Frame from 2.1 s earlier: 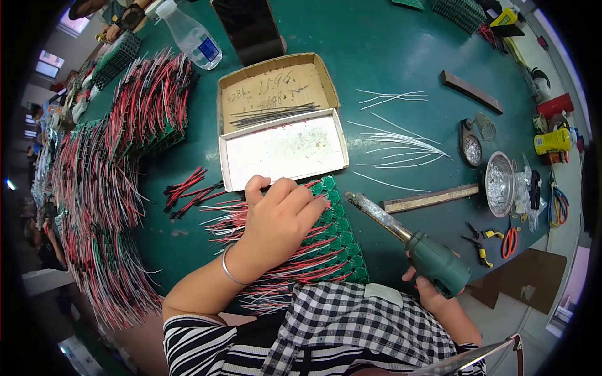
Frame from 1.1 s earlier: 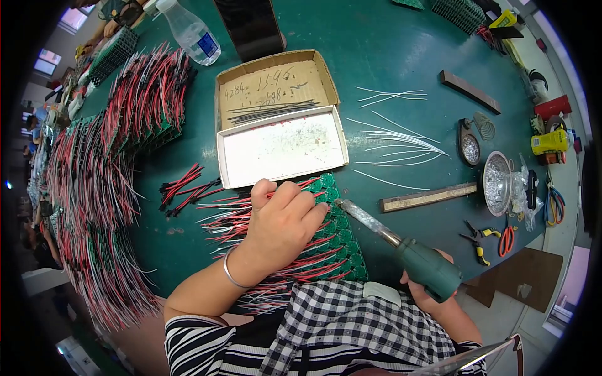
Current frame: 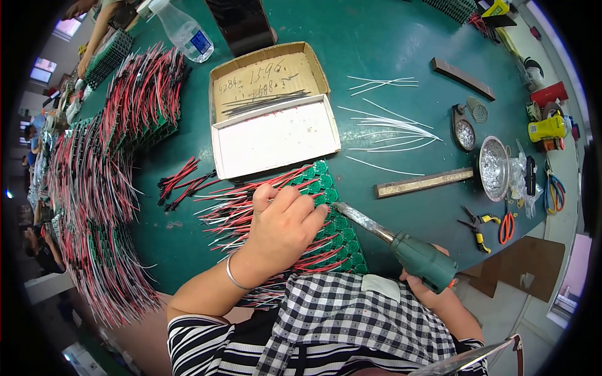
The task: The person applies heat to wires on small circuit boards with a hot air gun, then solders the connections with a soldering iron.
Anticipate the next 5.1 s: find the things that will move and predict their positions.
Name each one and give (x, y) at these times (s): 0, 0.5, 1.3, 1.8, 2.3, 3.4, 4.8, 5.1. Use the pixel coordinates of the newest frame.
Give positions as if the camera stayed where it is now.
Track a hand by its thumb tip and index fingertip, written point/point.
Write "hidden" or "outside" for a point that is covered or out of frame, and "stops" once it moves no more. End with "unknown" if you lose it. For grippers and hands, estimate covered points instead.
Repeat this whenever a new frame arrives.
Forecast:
green soldering gun: (412, 253) (420, 254) (407, 253) (415, 253) (426, 246) (412, 261) (419, 270) (415, 270)
right hand: (403, 274)/(403, 260) (407, 270)/(406, 256) (403, 272)/(402, 259) (407, 274)/(407, 260) (411, 273)/(416, 255) (404, 279)/(404, 269) (409, 287)/(409, 278) (407, 286)/(406, 279)

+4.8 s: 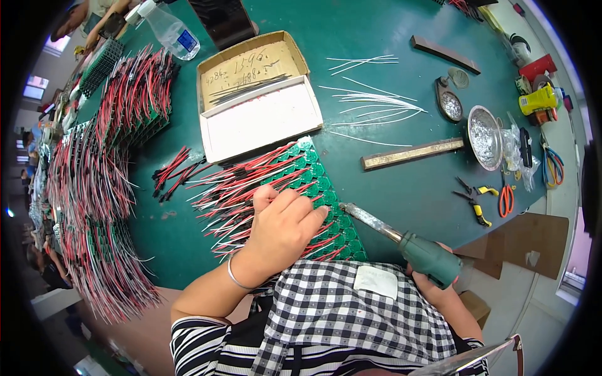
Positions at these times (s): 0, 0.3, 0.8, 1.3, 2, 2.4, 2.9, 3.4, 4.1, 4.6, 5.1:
green soldering gun: (418, 251) (413, 251) (427, 246) (426, 255) (409, 257) (455, 212) (458, 204) (457, 205) (420, 262) (414, 260) (434, 262)
left hand: (315, 220)/(321, 213) (318, 220)/(323, 213) (317, 219)/(324, 213) (316, 224)/(325, 220) (322, 230)/(328, 225) (320, 225)/(327, 224) (319, 221)/(324, 222) (320, 222)/(325, 221) (320, 231)/(326, 230) stops
right hand: (409, 269)/(408, 260) (407, 269)/(405, 261) (408, 268)/(409, 254) (415, 274)/(414, 262) (406, 278)/(403, 263) (448, 238)/(441, 214) (451, 229)/(446, 203) (451, 231)/(444, 205) (410, 273)/(408, 264) (405, 279)/(404, 265) (418, 276)/(414, 268)

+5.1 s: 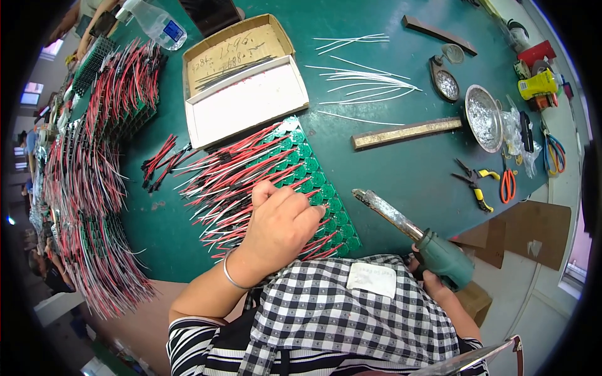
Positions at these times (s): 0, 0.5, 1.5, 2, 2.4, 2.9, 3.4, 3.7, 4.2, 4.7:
green soldering gun: (435, 250) (426, 261) (441, 248) (461, 219) (467, 199) (463, 186) (464, 178) (465, 177) (466, 176) (466, 166)
black smartphone: (211, 11) (211, 11) (211, 11) (211, 11) (211, 11) (211, 11) (211, 11) (211, 11) (209, 4) (199, 9)
left hand: (314, 217)/(319, 215) (321, 226)/(320, 228) (319, 228)/(320, 228) (309, 228)/(305, 179) (282, 148)/(282, 118) (275, 135)/(273, 126) (258, 126)/(254, 121) (199, 31)/(177, 26) (212, 23)/(207, 18) (199, 27)/(195, 23)
right hand: (418, 265)/(414, 256) (415, 275)/(414, 263) (426, 266)/(416, 247) (451, 245)/(443, 218) (458, 225)/(454, 197) (457, 210)/(452, 187) (463, 203)/(455, 179) (463, 200)/(453, 175) (463, 204)/(455, 178) (458, 190)/(452, 169)

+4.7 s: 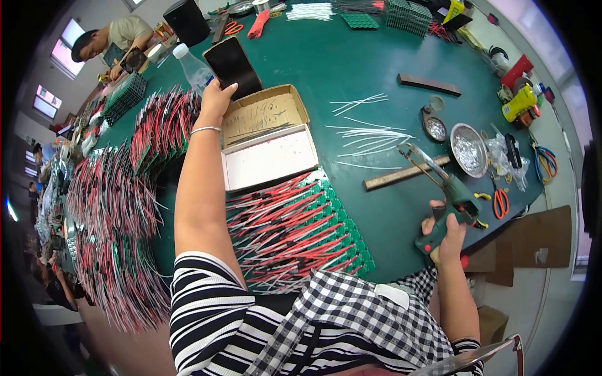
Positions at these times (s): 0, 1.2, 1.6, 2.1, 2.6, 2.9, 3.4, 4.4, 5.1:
green soldering gun: (456, 193) (465, 185) (457, 212) (473, 214) (475, 193) (476, 111) (448, 73) (408, 78) (407, 81)
bundle of red wires: (259, 23) (259, 23) (259, 23) (259, 23) (253, 30) (284, 15) (350, 79) (358, 81) (361, 78)
left hand: (234, 85)/(229, 81) (311, 115)/(306, 100) (295, 54)/(287, 40) (262, 44)/(247, 34) (252, 37)/(247, 43) (290, 24)/(293, 22) (350, 60)/(346, 65) (368, 82)/(351, 67) (368, 79)/(357, 70)
right hand: (451, 213)/(446, 198) (449, 200)/(444, 197) (437, 236)/(434, 226) (462, 232)/(450, 230) (456, 214)/(448, 216) (451, 140)/(456, 123) (419, 104)/(425, 96) (392, 104)/(399, 94) (388, 106)/(398, 94)

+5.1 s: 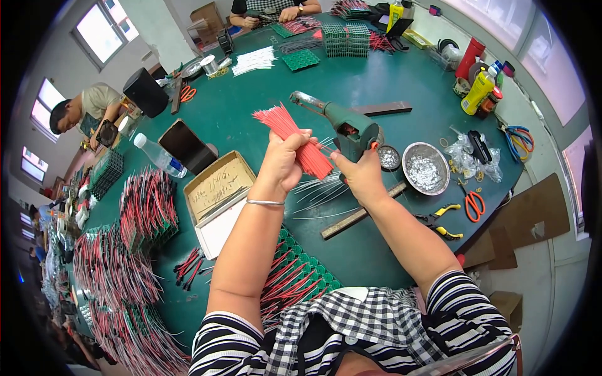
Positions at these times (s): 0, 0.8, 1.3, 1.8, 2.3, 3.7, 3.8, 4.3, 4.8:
green soldering gun: (346, 122) (376, 114) (371, 160) (435, 291) (412, 307) (415, 303) (411, 303) (477, 246) (449, 278)
bundle of red wires: (294, 141) (238, 114) (242, 103) stops
few loose red wires: hidden (322, 137) (276, 199) (288, 290) (301, 290) hidden hidden hidden hidden
left hand: (307, 134)/(296, 125) (227, 114)/(223, 119) (332, 218)/(348, 202) (305, 298)/(307, 292) (320, 297)/(324, 293) (322, 295)/(323, 290) (322, 295)/(323, 290) (316, 294)/(317, 291) (318, 291)/(320, 290)
right hand: (332, 154)/(341, 138) (358, 149)/(362, 142) (351, 209)/(355, 190) (404, 308)/(406, 292) (401, 319)/(401, 304) (403, 316)/(404, 302) (402, 317)/(402, 302) (463, 259)/(455, 240) (439, 294)/(425, 275)

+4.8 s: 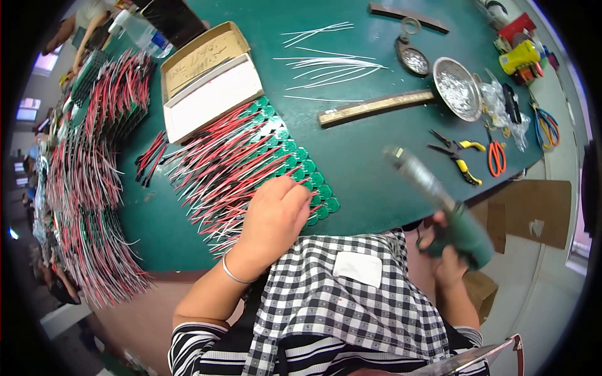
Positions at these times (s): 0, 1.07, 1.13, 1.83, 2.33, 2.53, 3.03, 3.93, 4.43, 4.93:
green soldering gun: (464, 227) (410, 250) (409, 249) (443, 189) (430, 151) (434, 146) (428, 140) (418, 129) (422, 130) (430, 131)
bunch of thin black wires: (203, 72) (203, 72) (203, 72) (203, 72) (203, 72) (210, 72) (210, 74) (178, 39) (217, 65) (216, 69)
right hand: (450, 243)/(434, 215) (394, 270)/(399, 248) (397, 267)/(403, 245) (431, 212)/(422, 185) (424, 175)/(419, 149) (425, 171)/(423, 145) (421, 161)/(419, 140) (414, 152)/(411, 135) (414, 151)/(413, 135) (422, 151)/(418, 134)

